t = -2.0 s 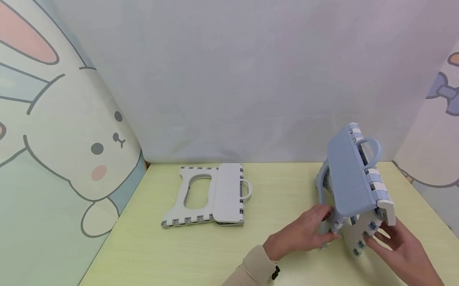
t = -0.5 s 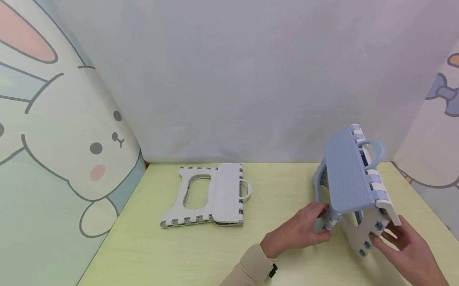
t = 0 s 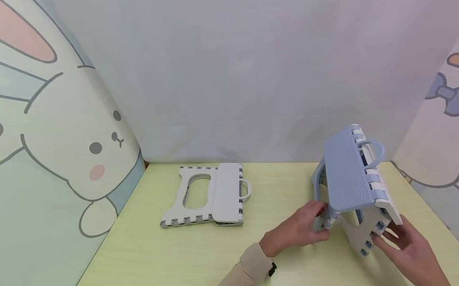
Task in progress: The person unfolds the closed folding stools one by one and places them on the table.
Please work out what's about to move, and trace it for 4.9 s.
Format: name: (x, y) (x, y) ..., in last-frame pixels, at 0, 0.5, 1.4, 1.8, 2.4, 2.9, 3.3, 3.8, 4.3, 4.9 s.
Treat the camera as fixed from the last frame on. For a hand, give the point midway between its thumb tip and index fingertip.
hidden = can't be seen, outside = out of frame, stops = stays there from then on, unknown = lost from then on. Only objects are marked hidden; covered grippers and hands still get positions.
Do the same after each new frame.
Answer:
right hand: (382, 223) (383, 222) (385, 222) (387, 220) (388, 220) stops

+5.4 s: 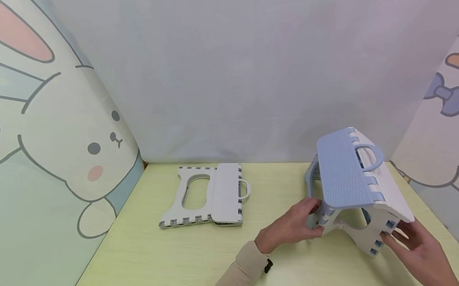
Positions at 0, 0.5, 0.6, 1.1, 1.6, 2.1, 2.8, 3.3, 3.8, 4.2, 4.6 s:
left hand: (326, 220) (326, 220) (326, 220) (326, 220) (326, 220) (325, 219) (320, 214) (313, 204) (309, 193) (313, 190) (322, 192)
right hand: (390, 221) (391, 221) (392, 220) (393, 220) (394, 224) (392, 226) (397, 229) (404, 220) (417, 207) (424, 195) (420, 191)

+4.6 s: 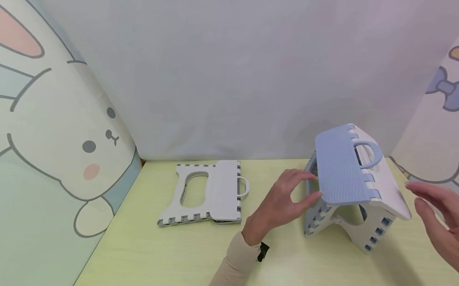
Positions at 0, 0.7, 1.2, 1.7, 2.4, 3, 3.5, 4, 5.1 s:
left hand: (321, 191) (335, 197) (340, 201) (341, 201) (342, 201) (342, 200) stops
right hand: (420, 189) (398, 192) (395, 196) (389, 199) (393, 203) stops

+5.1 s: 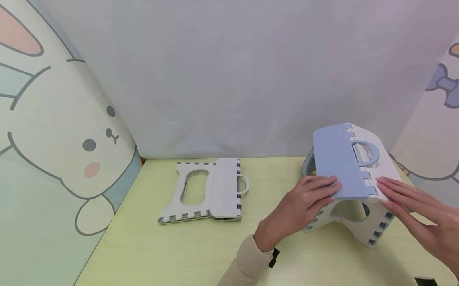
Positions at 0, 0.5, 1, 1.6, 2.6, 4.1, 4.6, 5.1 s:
left hand: (341, 196) (341, 195) (340, 196) (338, 196) (329, 194) (307, 201) (300, 204) (295, 208)

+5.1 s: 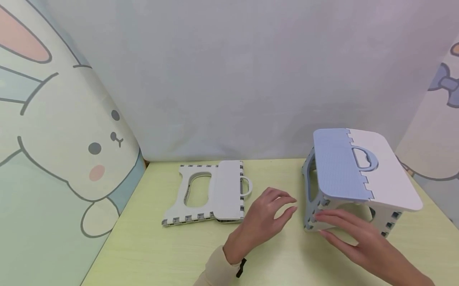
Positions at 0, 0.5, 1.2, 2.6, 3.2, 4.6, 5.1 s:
left hand: (297, 209) (294, 213) (287, 217) (267, 218) (258, 217) (234, 213) (227, 212)
right hand: (323, 232) (315, 233) (304, 230) (289, 222) (284, 216) (273, 207) (271, 205)

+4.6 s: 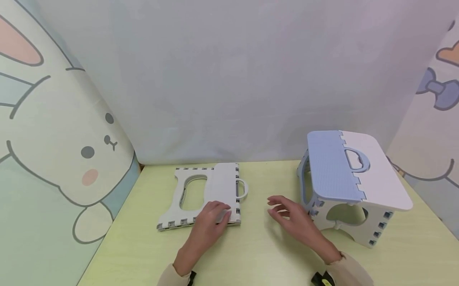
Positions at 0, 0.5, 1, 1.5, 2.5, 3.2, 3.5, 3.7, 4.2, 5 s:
left hand: (230, 215) (223, 215) (215, 215) (209, 214) (199, 216) stops
right hand: (268, 208) (266, 207) (264, 204) (260, 202) (253, 198) (247, 195) (246, 195) stops

